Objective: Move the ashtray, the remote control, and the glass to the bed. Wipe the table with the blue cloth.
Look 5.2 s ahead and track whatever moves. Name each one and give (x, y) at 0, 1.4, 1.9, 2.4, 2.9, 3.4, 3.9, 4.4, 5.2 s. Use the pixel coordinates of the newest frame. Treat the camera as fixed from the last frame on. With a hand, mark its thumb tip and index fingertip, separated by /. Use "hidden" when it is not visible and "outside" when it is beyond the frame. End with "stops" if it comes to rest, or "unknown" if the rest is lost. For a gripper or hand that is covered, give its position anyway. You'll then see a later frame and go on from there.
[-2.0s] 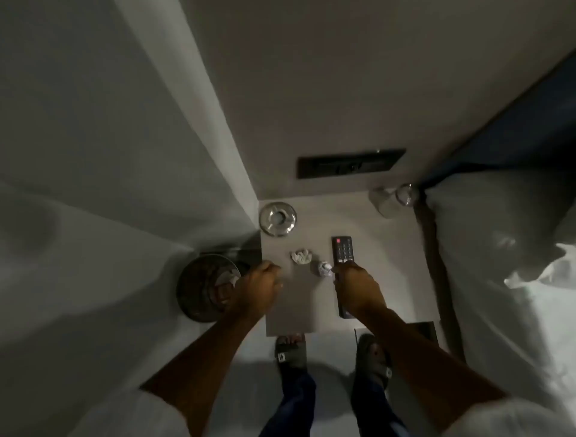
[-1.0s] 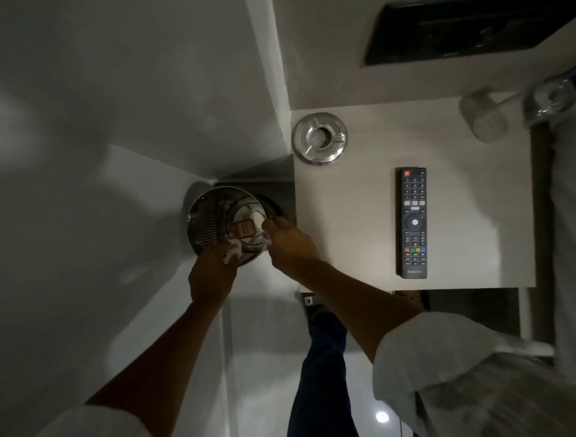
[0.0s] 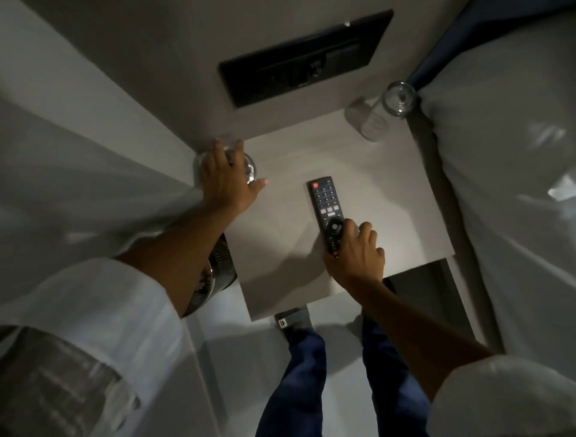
round metal ashtray: (239, 167) outside outside outside outside outside outside hidden hidden
black remote control: (329, 219) outside outside outside outside outside outside hidden hidden
clear drinking glass: (387, 112) (387, 112) (387, 112) (402, 105) (487, 192) outside outside hidden hidden
left hand: (267, 182)/(238, 143) outside (526, 233)/(556, 204) (405, 118)/(408, 77) (467, 209)/(454, 169) outside (556, 290)/(542, 244) outside outside
right hand: (325, 251)/(345, 226) outside outside (476, 187)/(467, 147) (545, 208)/(529, 193) outside outside outside outside

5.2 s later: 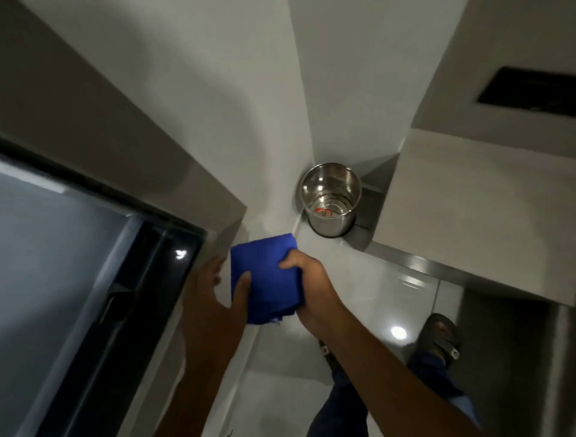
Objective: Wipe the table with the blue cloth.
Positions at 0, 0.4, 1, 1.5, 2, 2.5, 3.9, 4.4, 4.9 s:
folded blue cloth: (265, 278) (447, 292) (509, 251) (549, 261) (510, 240) (454, 209) (482, 155) (421, 161) (420, 229)
left hand: (251, 271)/(228, 264) (416, 283)/(397, 261) (456, 239)/(448, 230) (413, 229)/(407, 205) (414, 229)/(407, 206) (414, 231)/(406, 207) (412, 234)/(406, 208) (405, 223)/(392, 205) (394, 238)/(385, 220)
right hand: (274, 268)/(265, 262) (438, 289)/(448, 279) (505, 247)/(531, 236) (518, 256)/(544, 249) (488, 241)/(500, 226) (425, 213)/(437, 196) (459, 162)/(473, 149) (403, 169)/(410, 152) (399, 249)/(405, 229)

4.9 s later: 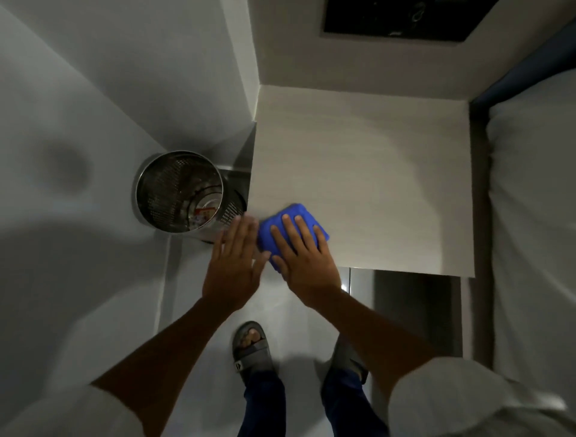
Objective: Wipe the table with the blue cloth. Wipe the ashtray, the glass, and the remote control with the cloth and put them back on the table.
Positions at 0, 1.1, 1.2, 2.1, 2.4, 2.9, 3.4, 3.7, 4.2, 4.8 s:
round metal ashtray: hidden outside outside outside outside outside (507, 258) (414, 220) (313, 178) (299, 107)
folded blue cloth: (292, 232) (350, 317) (350, 320) outside outside outside outside (501, 258) (350, 174) (412, 231)
left hand: (266, 250)/(253, 223) (341, 319)/(338, 308) (347, 327)/(350, 319) outside outside outside (514, 300)/(528, 270) (403, 227)/(406, 210) (295, 175)/(300, 163) (270, 118)/(274, 114)
right hand: (278, 259)/(282, 229) (378, 315)/(378, 312) (398, 340)/(392, 331) outside outside outside outside (489, 306)/(482, 233) (357, 195)/(346, 160) (418, 233)/(414, 212)

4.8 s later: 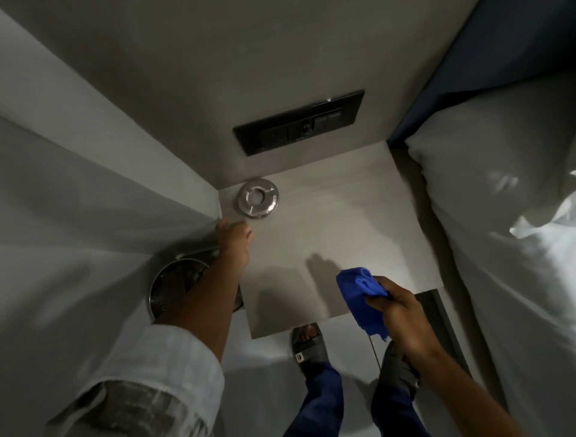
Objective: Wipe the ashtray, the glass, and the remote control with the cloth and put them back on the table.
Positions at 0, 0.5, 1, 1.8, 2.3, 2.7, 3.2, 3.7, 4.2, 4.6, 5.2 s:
clear drinking glass: outside outside outside (527, 351) (390, 309) (320, 294) (331, 277) (359, 173) (378, 155) (376, 160) (376, 160)
folded blue cloth: (364, 299) (491, 339) outside outside (495, 331) (410, 315) (406, 290) (491, 272) (536, 286) outside outside
left hand: (235, 223)/(236, 224) (476, 333)/(458, 305) outside outside (449, 318)/(416, 310) (337, 282)/(375, 283) (338, 254)/(366, 260) (376, 183)/(365, 159) (398, 176)/(394, 143) outside outside
right hand: (370, 297)/(360, 285) (504, 334)/(493, 316) outside outside (488, 358)/(486, 306) (420, 362)/(413, 300) (421, 329)/(414, 272) (485, 287)/(499, 254) (528, 302)/(546, 269) outside outside

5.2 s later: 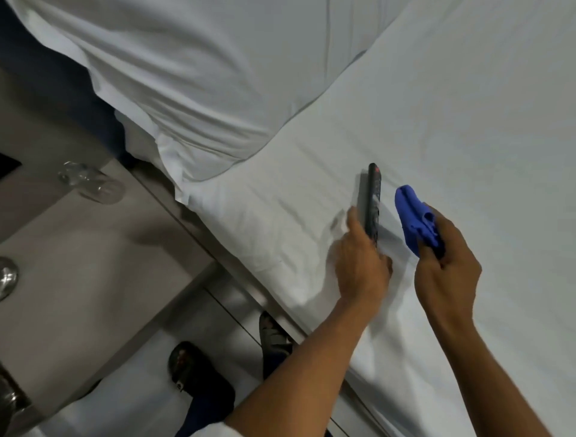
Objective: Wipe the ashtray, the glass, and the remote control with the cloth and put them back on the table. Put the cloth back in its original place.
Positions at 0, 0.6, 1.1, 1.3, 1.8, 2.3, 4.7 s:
black remote control: (373, 212) (233, 267) (68, 296) (51, 334) (29, 364) (77, 295) outside
folded blue cloth: (418, 222) (217, 227) (86, 390) (77, 335) outside (72, 329) outside
left hand: (383, 256)/(355, 211) (214, 261)/(234, 253) (48, 309)/(76, 295) (32, 337)/(54, 319) (3, 363)/(32, 344) (88, 299)/(85, 300) outside
right hand: (426, 250)/(425, 209) (242, 268)/(209, 219) (121, 414)/(58, 393) (107, 343)/(41, 339) outside (84, 345)/(68, 312) outside

